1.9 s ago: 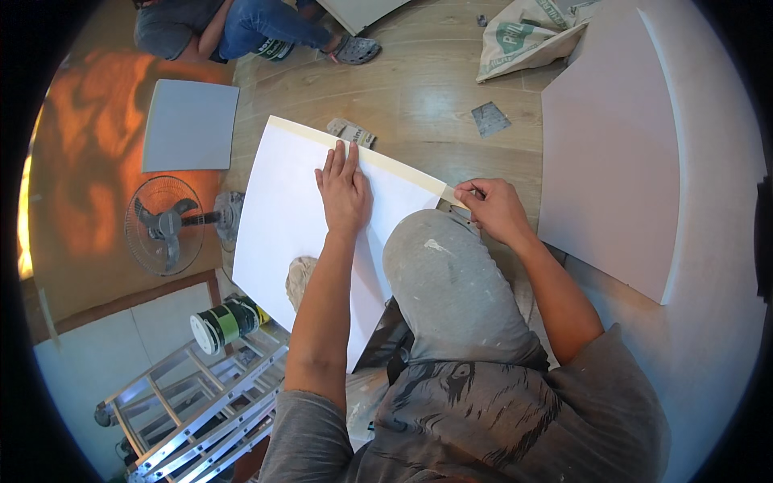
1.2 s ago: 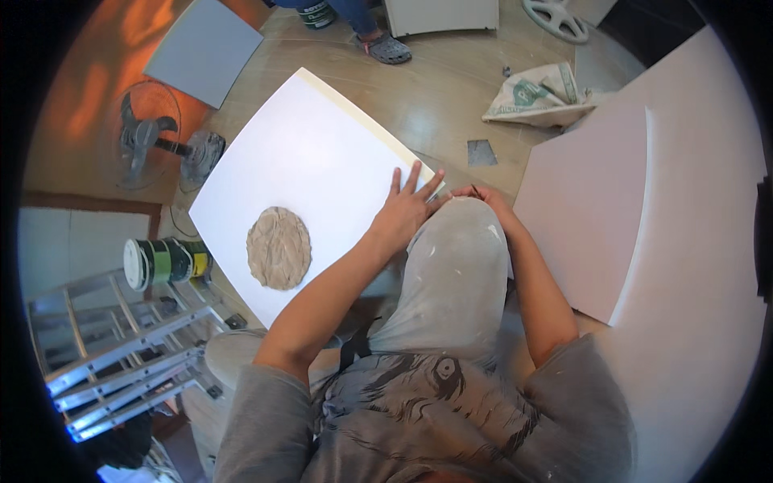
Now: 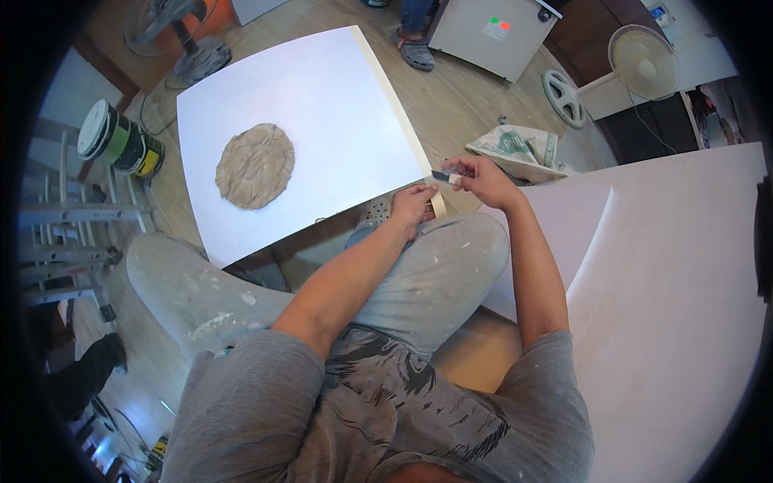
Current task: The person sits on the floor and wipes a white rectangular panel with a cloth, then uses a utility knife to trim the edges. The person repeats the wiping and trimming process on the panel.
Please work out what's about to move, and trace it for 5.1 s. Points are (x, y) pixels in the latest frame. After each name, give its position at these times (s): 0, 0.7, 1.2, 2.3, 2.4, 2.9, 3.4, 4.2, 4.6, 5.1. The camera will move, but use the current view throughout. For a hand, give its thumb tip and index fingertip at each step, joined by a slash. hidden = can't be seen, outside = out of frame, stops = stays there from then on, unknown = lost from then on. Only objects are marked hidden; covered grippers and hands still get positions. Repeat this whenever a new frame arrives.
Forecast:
masking tape roll: (436, 205) (437, 207) (438, 208) (454, 176) (448, 149) (432, 44) (465, 46) (534, 78) (453, 225) (431, 238)
small utility knife: (446, 178) (440, 174) (434, 175) (466, 150) (481, 136) (452, 57) (473, 79) (533, 101) (438, 227) (424, 244)
left hand: (436, 184)/(436, 189) (438, 184)/(439, 193) (440, 186)/(439, 193) (463, 189)/(455, 172) (459, 163)/(447, 142) (379, 147)/(373, 105) (391, 111)/(391, 84) (219, 83)/(215, 66) (174, 195)/(179, 181) (189, 204)/(189, 188)
right hand: (460, 186)/(447, 173) (444, 173)/(441, 171) (440, 173)/(437, 172) (472, 157)/(472, 151) (472, 149)/(472, 147) (427, 59)/(432, 60) (452, 75)/(456, 79) (517, 91)/(515, 95) (434, 233)/(441, 229) (427, 247)/(430, 244)

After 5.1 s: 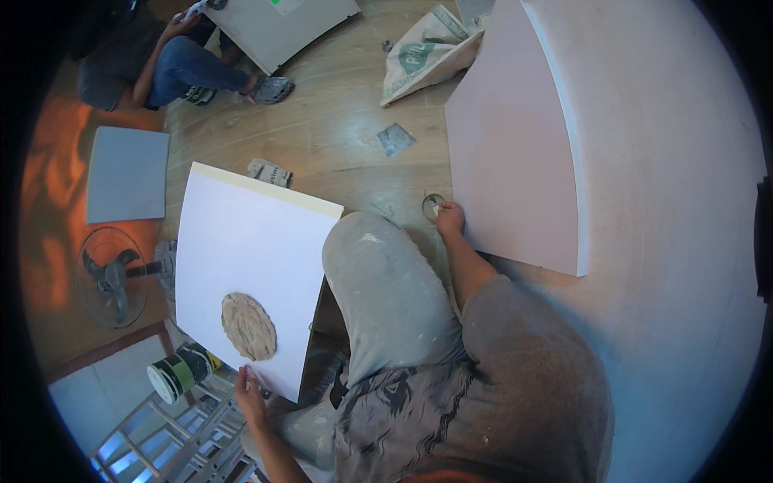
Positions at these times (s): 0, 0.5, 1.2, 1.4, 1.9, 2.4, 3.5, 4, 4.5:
white rectangular panel: (254, 273) (254, 273) (254, 273) (254, 273) (254, 273) (249, 282) (115, 357) (123, 321) (126, 322)
beige wiping cloth: (249, 326) (250, 330) (260, 336) (237, 335) (222, 165) (277, 167) hidden hidden hidden
left hand: (251, 375)/(242, 365) (256, 341)/(223, 329) (263, 339)/(247, 328) (240, 336)/(229, 324) (169, 336)/(162, 328) (206, 343)/(220, 334) (210, 307)/(215, 297) (227, 290)/(229, 285) (228, 291)/(240, 284)
right hand: (442, 209)/(442, 204) (428, 213)/(430, 208) (438, 204)/(437, 200) (404, 173)/(402, 167) (207, 155)/(219, 154) (260, 156)/(275, 157) unknown

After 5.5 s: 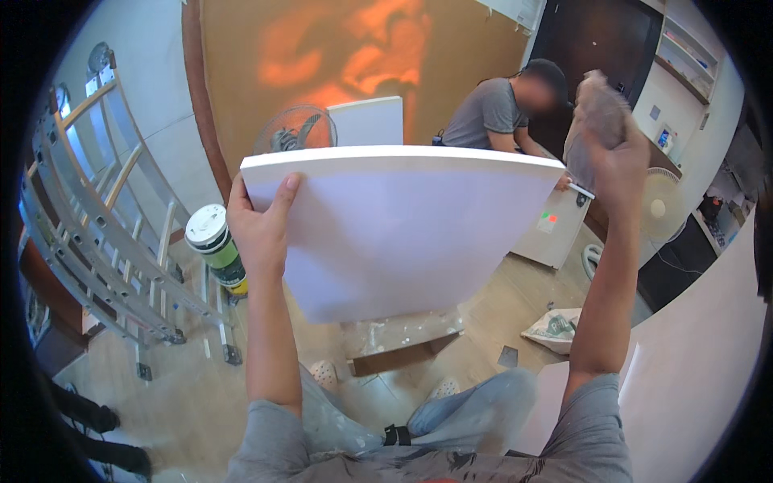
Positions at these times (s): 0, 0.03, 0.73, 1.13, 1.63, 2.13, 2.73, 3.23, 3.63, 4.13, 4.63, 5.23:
white rectangular panel: (399, 229) (403, 221) (401, 205) (445, 200) (421, 208) (419, 213) (406, 216) (408, 213) (407, 210) (414, 211) (407, 216) (406, 213)
beige wiping cloth: (595, 127) (591, 121) (519, 166) (252, 185) (565, 169) (582, 177) (576, 194) (558, 169) (556, 166) (595, 211) (552, 175) (541, 166)
left hand: (296, 169)/(271, 161) (297, 167)/(272, 160) (294, 179)/(269, 175) (268, 193)/(242, 173) (274, 184)/(259, 177) (266, 189)/(250, 178) (272, 191)/(248, 178) (275, 190)/(253, 176) (272, 186)/(259, 179) stops
right hand: (578, 121)/(586, 105) (578, 126)/(585, 107) (519, 187)/(511, 148) (288, 206)/(271, 161) (560, 179)/(562, 154) (588, 159)/(583, 154) (603, 157)/(590, 154) (557, 202)/(553, 165) (561, 198)/(552, 172) (597, 219)/(610, 226) (560, 161)/(579, 143) (539, 169)/(553, 160)

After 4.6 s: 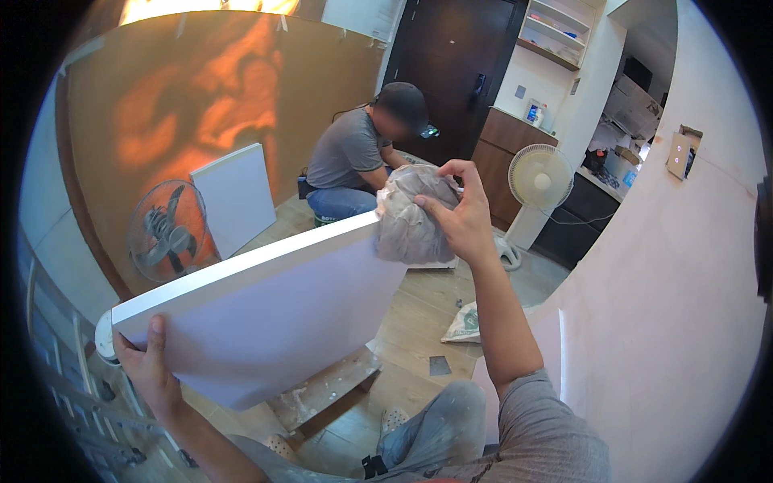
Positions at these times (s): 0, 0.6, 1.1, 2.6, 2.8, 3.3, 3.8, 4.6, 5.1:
beige wiping cloth: (414, 215) (400, 211) (428, 205) (397, 245) (424, 241) (434, 221) (470, 240) (464, 243) (468, 234)
left hand: (148, 318)/(135, 304) (147, 318)/(134, 307) (150, 324)/(130, 308) (148, 324)/(134, 312) (150, 324)/(135, 312) (147, 330)/(130, 314) (148, 336)/(123, 313) stops
right hand: (419, 199)/(437, 172) (398, 217)/(412, 200) (432, 219)/(429, 198) (394, 223)/(377, 212) (409, 216)/(405, 205) (439, 216)/(432, 201) (480, 212)/(470, 206) (457, 209)/(446, 196) (461, 208)/(449, 199)

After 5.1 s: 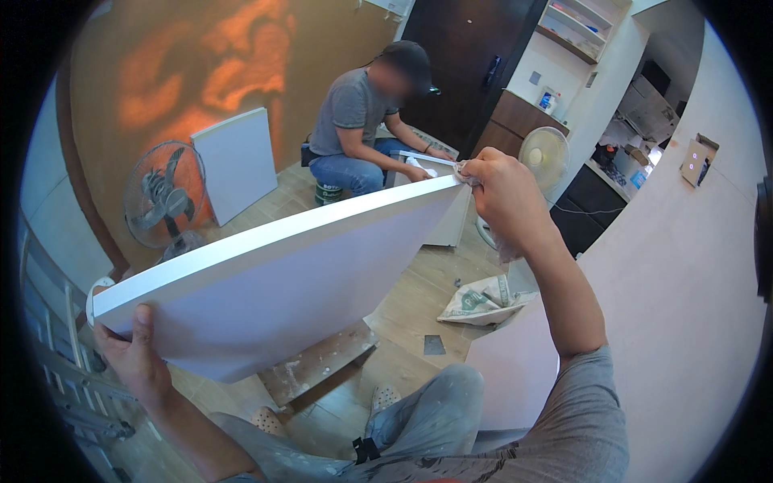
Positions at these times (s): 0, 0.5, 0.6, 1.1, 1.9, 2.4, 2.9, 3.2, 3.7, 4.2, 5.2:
white rectangular panel: (278, 285) (279, 284) (278, 283) (274, 282) (278, 282) (269, 283) (271, 290) (274, 291) (317, 265) (286, 284) (336, 270)
beige wiping cloth: (483, 211) (497, 236) (490, 222) (495, 236) (489, 224) (421, 231) (419, 182) (438, 211) (139, 282) (440, 229) (149, 259)
left hand: (138, 308)/(116, 283) (139, 308)/(113, 282) (137, 308)/(111, 284) (139, 308)/(113, 289) (139, 307)/(112, 283) (141, 310)/(114, 288) (145, 307)/(116, 285) (150, 308)/(122, 287) (137, 299)/(114, 280) (143, 294)/(125, 282) (121, 316)/(127, 282)
right hand: (479, 184)/(465, 174) (483, 186)/(473, 173) (484, 182)/(475, 167) (484, 200)/(467, 186) (477, 184)/(462, 174) (430, 209)/(418, 198) (439, 202)/(405, 191) (442, 204)/(403, 192) (170, 329)/(157, 296) (441, 205)/(423, 190) (181, 296)/(158, 275)

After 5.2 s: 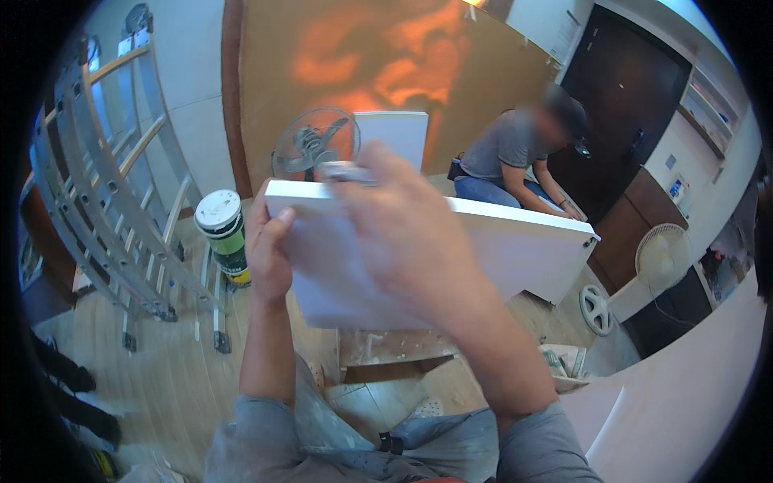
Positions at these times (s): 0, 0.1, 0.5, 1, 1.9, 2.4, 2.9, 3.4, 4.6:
white rectangular panel: (483, 254) (462, 256) (445, 254) (413, 260) (443, 300) (455, 367) (452, 392) (446, 397) (452, 395)
beige wiping cloth: (347, 175) (293, 173) (320, 171) (576, 250) (560, 306) (570, 391) (543, 428) (558, 421) (595, 403)
left hand: (281, 208)/(295, 189) (278, 210)/(294, 184) (273, 213)/(283, 188) (265, 214)/(272, 194) (301, 307)/(257, 269) (306, 418)/(260, 365) (313, 445)/(266, 388) (320, 455)/(271, 396) (313, 446)/(266, 393)
right hand: (360, 214)/(346, 191) (309, 216)/(307, 199) (330, 221)/(330, 200) (583, 240)/(578, 223) (571, 309)/(568, 283) (596, 368)/(602, 357) (555, 406)/(566, 395) (571, 398)/(580, 386) (617, 373)/(620, 366)

